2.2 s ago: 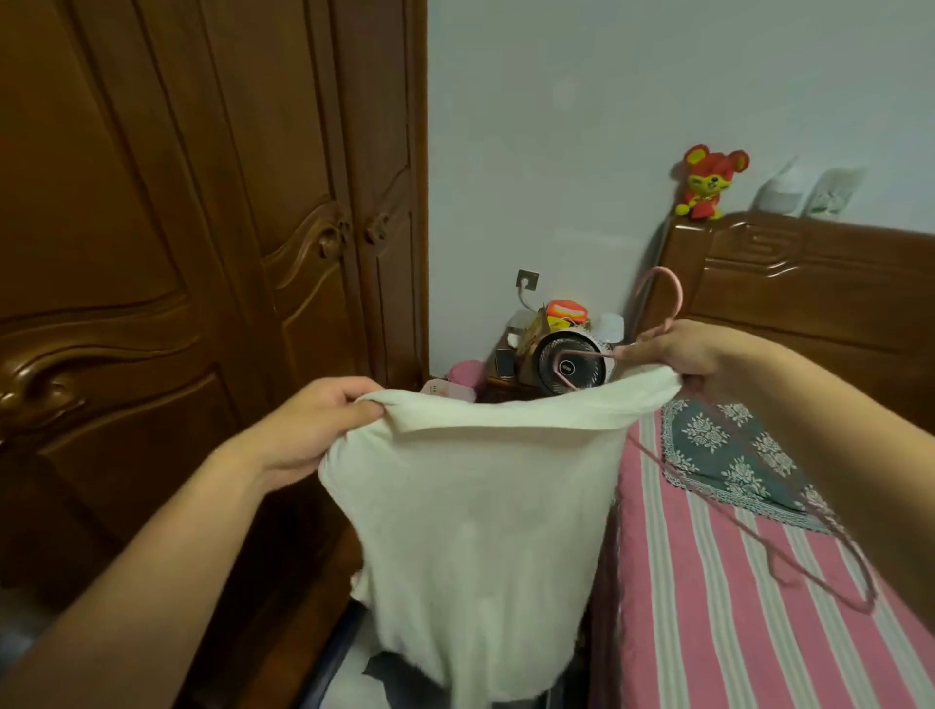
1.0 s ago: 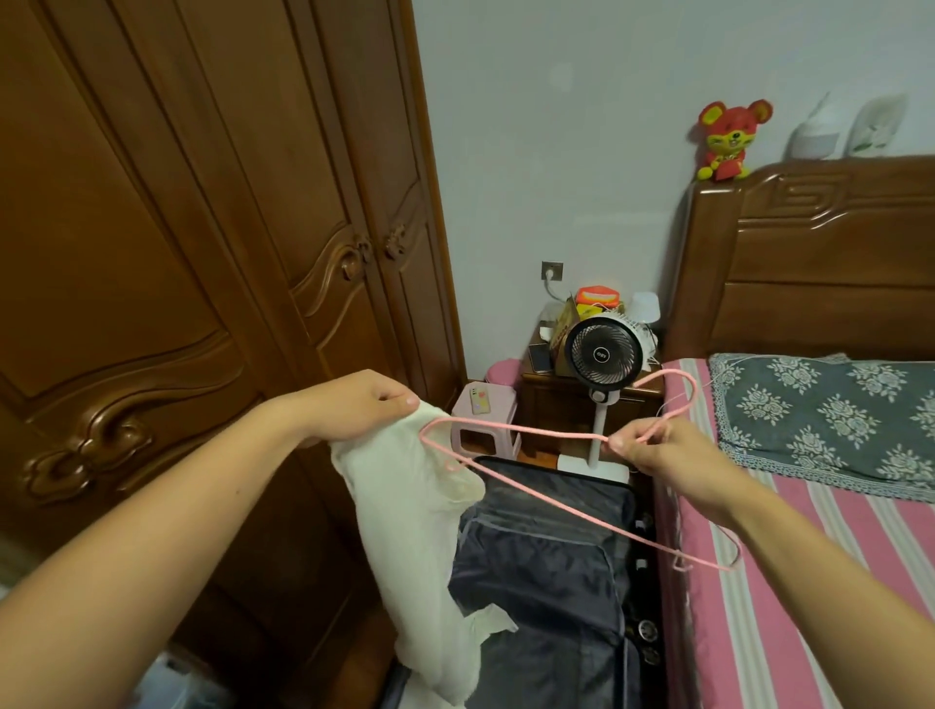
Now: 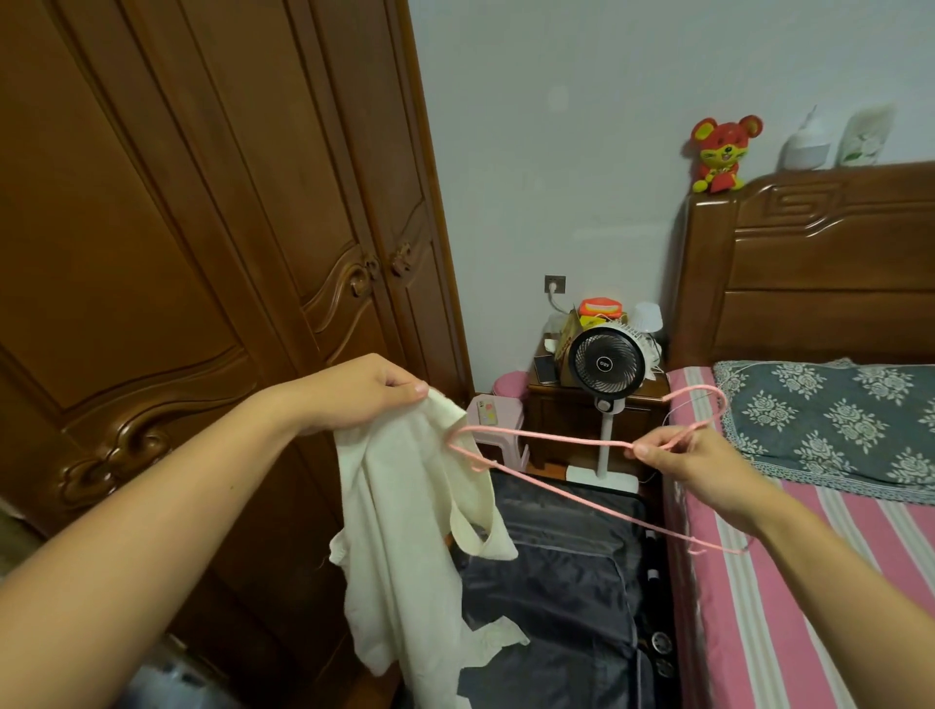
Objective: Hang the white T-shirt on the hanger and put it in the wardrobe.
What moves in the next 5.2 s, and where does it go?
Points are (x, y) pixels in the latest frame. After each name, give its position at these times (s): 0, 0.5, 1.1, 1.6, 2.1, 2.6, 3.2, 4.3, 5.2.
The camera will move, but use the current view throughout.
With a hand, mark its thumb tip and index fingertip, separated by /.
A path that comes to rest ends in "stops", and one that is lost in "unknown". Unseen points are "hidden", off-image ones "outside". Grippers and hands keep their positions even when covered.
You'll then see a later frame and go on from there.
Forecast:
white T-shirt with pale label: (409, 541) (434, 557) (535, 566) (523, 553) (465, 526) (488, 541) (542, 545) (374, 549) outside
pink hanger: (614, 471) (587, 470) (553, 433) (514, 396) (480, 387) (470, 394) (474, 415) (319, 377) outside
left hand: (433, 382)/(429, 417) (443, 395)/(458, 411) (569, 389)/(570, 401) (498, 346)/(466, 390) (462, 347)/(455, 381) (448, 359)/(458, 385) (451, 402)/(463, 414) (221, 400)/(228, 406) outside
right hand: (632, 447)/(630, 461) (600, 441)/(593, 455) (567, 414)/(576, 401) (609, 560)/(588, 531) (527, 448)/(522, 453) (526, 519)/(525, 514) (589, 421)/(589, 415) (445, 403)/(430, 395) outside

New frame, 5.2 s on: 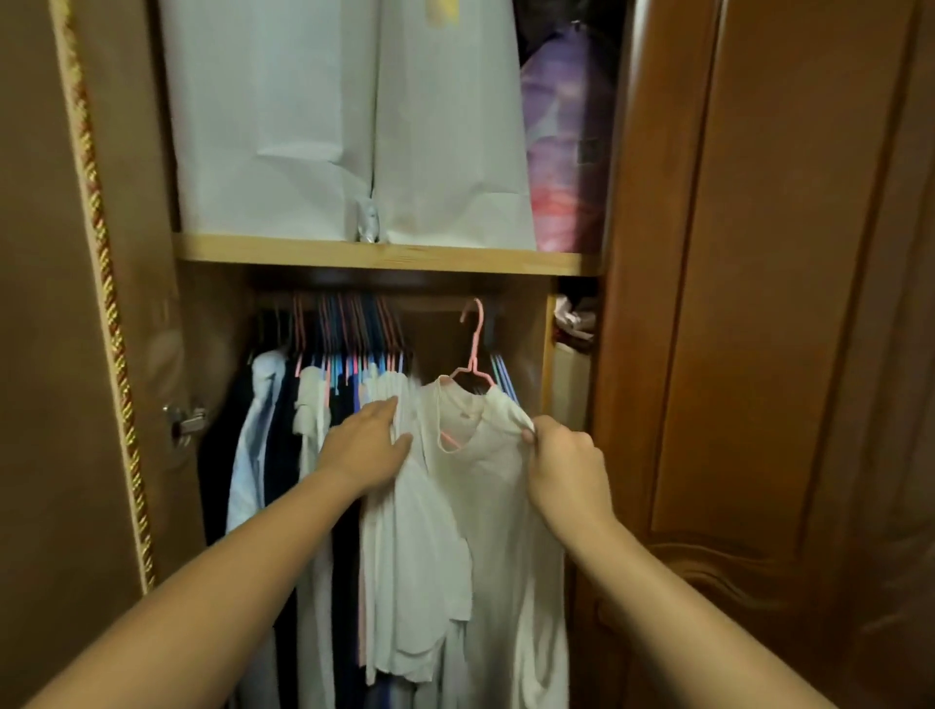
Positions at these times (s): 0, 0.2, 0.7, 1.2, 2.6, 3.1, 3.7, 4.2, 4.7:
white T-shirt with pale label: (497, 526) (460, 463) (445, 498) (447, 508) (447, 508) hidden hidden hidden hidden
pink hanger: (472, 377) (461, 338) (425, 353) (430, 357) (430, 357) hidden hidden hidden hidden
light blue hanger: (500, 373) (500, 373) (500, 373) (483, 372) (495, 405) outside outside outside outside
bunch of white clothes on hangers: (406, 534) (400, 512) (395, 503) (397, 514) (404, 524) outside hidden hidden hidden
left hand: (410, 432)/(391, 393) (405, 427)/(388, 389) (387, 410)/(389, 389) (390, 424)/(393, 396) (425, 451)/(431, 429) outside outside outside outside
right hand: (530, 428)/(528, 438) (497, 389)/(496, 402) (411, 403)/(417, 418) (503, 416)/(509, 403) (523, 498)/(524, 521) outside outside outside outside

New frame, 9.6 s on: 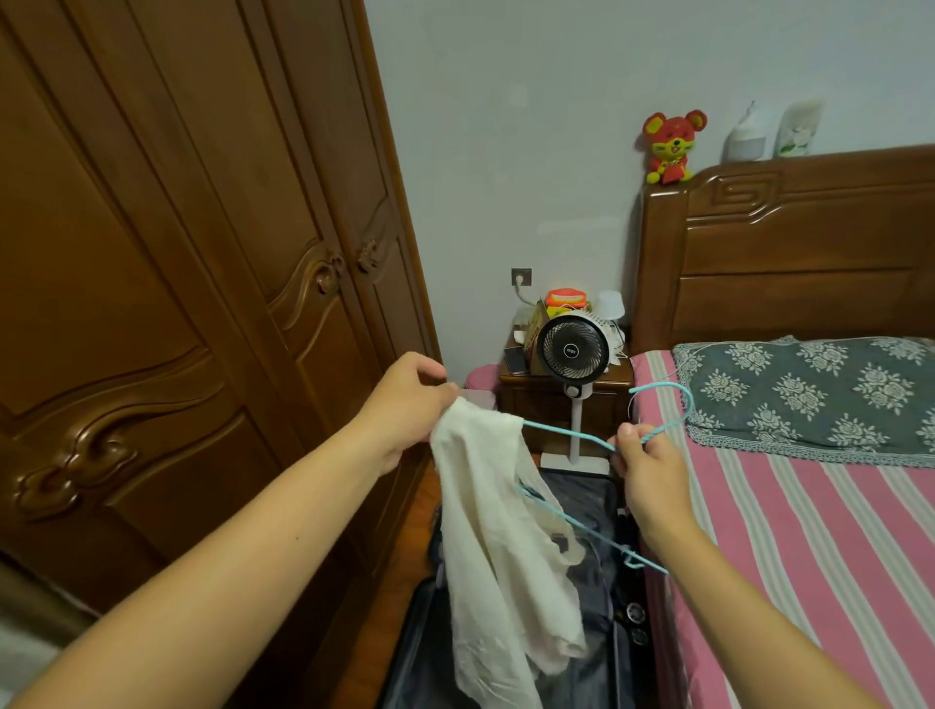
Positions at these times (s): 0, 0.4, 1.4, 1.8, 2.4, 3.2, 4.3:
white T-shirt with dark label: (500, 548) (506, 533) (455, 527) (458, 545) (477, 543) (439, 539) (483, 529)
light blue hanger: (584, 468) (573, 452) (428, 360) (402, 391) (407, 381) (360, 406) (439, 365)
left hand: (459, 383)/(453, 371) (464, 398)/(473, 380) (362, 361)/(405, 317) (340, 401)/(364, 366) (383, 355)/(385, 356) (346, 340)/(351, 331) (415, 344)/(414, 321)
right hand: (622, 425)/(612, 452) (611, 414)/(595, 439) (581, 506)/(549, 484) (613, 449)/(590, 419) (563, 478)/(541, 452) (578, 470)/(557, 460) (501, 357)/(531, 370)

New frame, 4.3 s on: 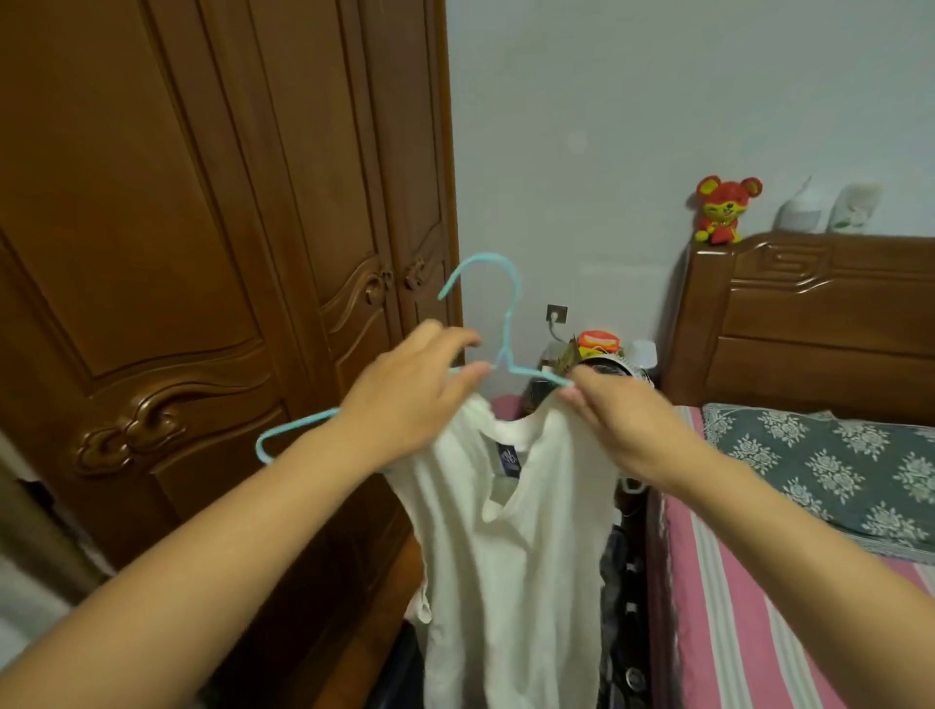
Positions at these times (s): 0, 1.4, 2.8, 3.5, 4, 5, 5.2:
white T-shirt with dark label: (514, 556) outside outside outside outside outside hidden
light blue hanger: (500, 387) outside outside outside hidden hidden hidden
left hand: (484, 365)/(481, 344) outside outside outside outside outside outside
right hand: (559, 389)/(585, 405) (63, 390)/(38, 345) outside outside outside (99, 705)/outside (174, 576)/(146, 561)

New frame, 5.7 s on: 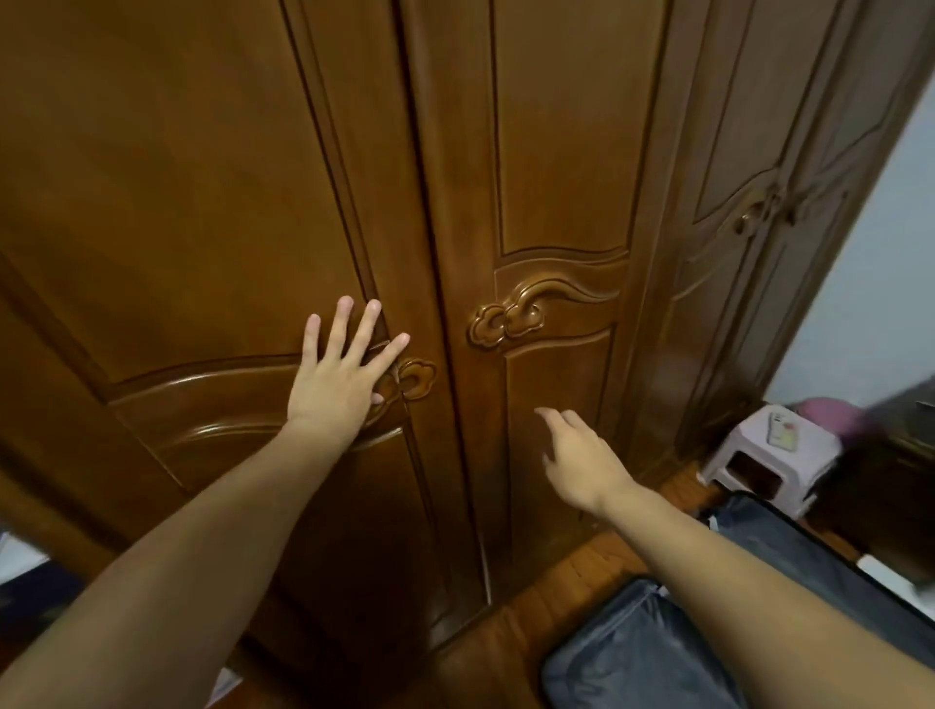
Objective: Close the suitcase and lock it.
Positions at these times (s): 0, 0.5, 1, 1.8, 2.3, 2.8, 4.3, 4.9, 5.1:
wooden wardrobe door: (248, 292) (412, 596) (412, 596) (412, 596) (412, 596) hidden hidden hidden hidden
black suitcase with gray lining: (716, 614) (716, 614) (716, 614) outside outside outside outside outside outside
left hand: (387, 396)/(401, 328) (492, 557)/(509, 532) outside outside outside outside outside outside outside
right hand: (545, 449)/(535, 404) (623, 681)/(635, 638) outside outside outside outside outside outside outside

